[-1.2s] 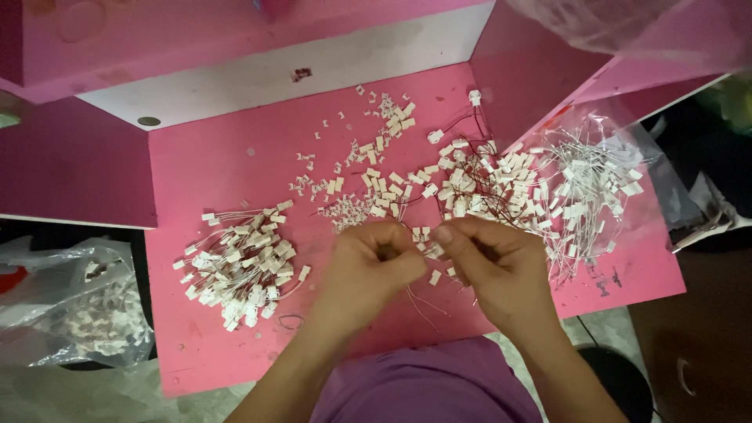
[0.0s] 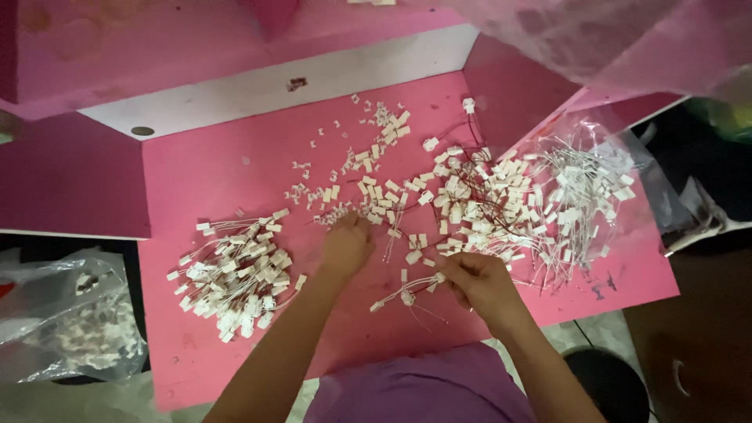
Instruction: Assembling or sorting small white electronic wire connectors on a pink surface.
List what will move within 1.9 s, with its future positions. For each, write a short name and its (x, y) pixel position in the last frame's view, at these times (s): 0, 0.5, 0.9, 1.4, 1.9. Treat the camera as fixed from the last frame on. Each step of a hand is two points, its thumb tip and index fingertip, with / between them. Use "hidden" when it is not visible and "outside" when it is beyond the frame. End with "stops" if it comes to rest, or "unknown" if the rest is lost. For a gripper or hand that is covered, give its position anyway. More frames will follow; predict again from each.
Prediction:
short wire harness with white connectors: (409, 288) (401, 274) (408, 270) (417, 261) (291, 283)
tiny white plastic locking clip: hidden (392, 245) (410, 246) hidden hidden
left hand: (370, 233)/(365, 224) (404, 252)/(407, 249) (411, 257)/(414, 240) (421, 272)/(421, 250) (306, 287)/(299, 278)
right hand: (441, 259)/(441, 278) (420, 257)/(411, 262) (428, 250)/(419, 253) (440, 245)/(437, 250) (413, 293)/(414, 295)

